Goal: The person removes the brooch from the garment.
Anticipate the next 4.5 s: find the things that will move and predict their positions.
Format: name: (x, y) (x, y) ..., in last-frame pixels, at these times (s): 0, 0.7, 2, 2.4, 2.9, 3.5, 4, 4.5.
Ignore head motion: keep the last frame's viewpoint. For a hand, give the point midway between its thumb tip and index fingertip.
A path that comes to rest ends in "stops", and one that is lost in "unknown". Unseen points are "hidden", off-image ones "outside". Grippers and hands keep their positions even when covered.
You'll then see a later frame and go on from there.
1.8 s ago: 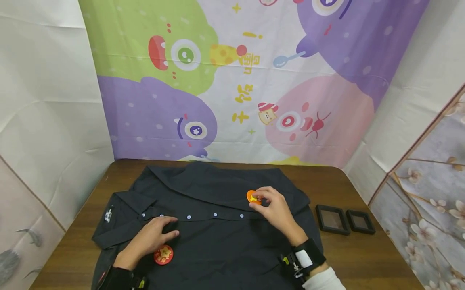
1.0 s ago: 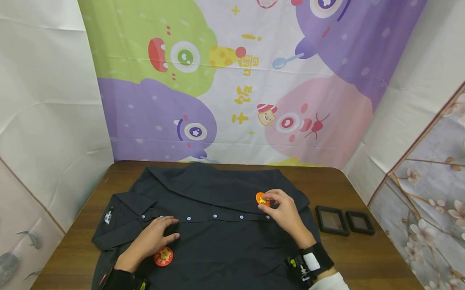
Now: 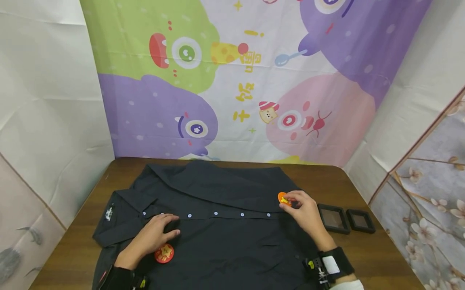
small orange round brooch: (284, 198) (298, 200) (312, 204) (319, 207) (324, 210) (329, 212) (336, 212) (346, 215)
right hand: (278, 199) (292, 200) (305, 204) (311, 205) (316, 207) (321, 210) (328, 210) (336, 214)

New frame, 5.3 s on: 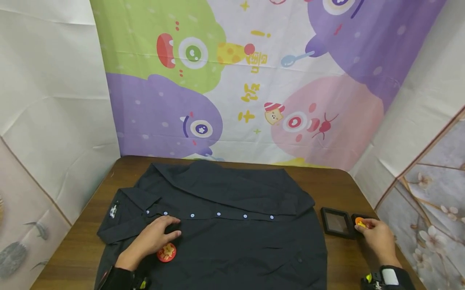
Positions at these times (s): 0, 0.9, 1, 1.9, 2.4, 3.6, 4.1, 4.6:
right hand: (352, 221) (358, 221) (358, 222) (358, 223) (358, 218) (343, 209) (336, 206) (333, 203)

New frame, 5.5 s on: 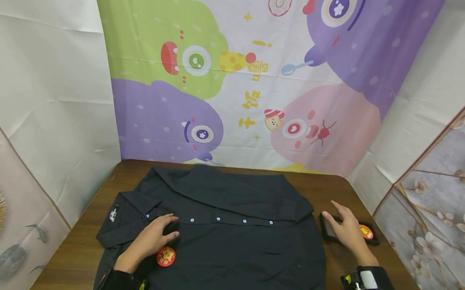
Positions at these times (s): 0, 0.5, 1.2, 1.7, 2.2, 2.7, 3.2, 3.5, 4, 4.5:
right hand: (321, 203) (315, 203) (305, 198) (299, 196) (291, 196) (281, 196) (274, 197) (270, 199) (265, 201) (259, 200)

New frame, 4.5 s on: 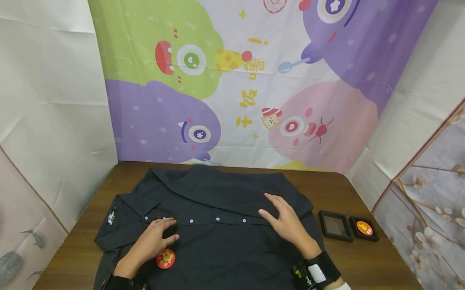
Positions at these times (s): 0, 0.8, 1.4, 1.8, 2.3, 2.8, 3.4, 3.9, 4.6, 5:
left hand: (179, 225) (180, 226) (178, 227) (179, 227) (179, 229) (179, 231) (178, 232) (177, 233) (175, 236) (174, 238)
right hand: (258, 200) (248, 204) (235, 208) (229, 210) (222, 213) (215, 216) (206, 221) (198, 229) (187, 238) (182, 244)

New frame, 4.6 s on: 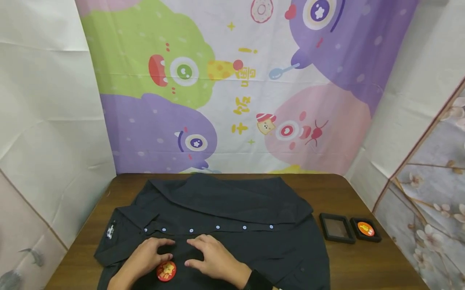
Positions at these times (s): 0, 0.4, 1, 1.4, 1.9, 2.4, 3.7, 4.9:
left hand: (175, 246) (174, 247) (170, 251) (169, 251) (163, 251) (163, 249) (166, 249) (166, 252)
right hand: (186, 247) (181, 254) (172, 268) (168, 277) (168, 275) (165, 270) (169, 266) (169, 266)

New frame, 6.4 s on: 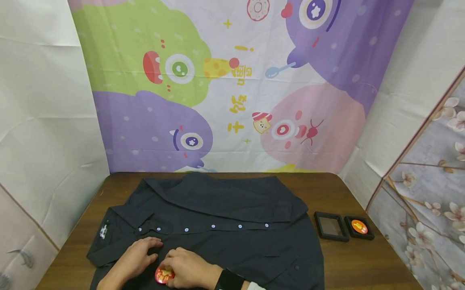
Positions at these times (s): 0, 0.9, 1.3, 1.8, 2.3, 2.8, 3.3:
red round brooch with gold star: (165, 274) (164, 270) (165, 268) (168, 260) (172, 256) (174, 254) (176, 250)
left hand: (162, 246) (162, 247) (163, 247) (167, 241) (166, 237) stops
right hand: (166, 271) (164, 267) (165, 265) (169, 258) (172, 254) (173, 252) (174, 248)

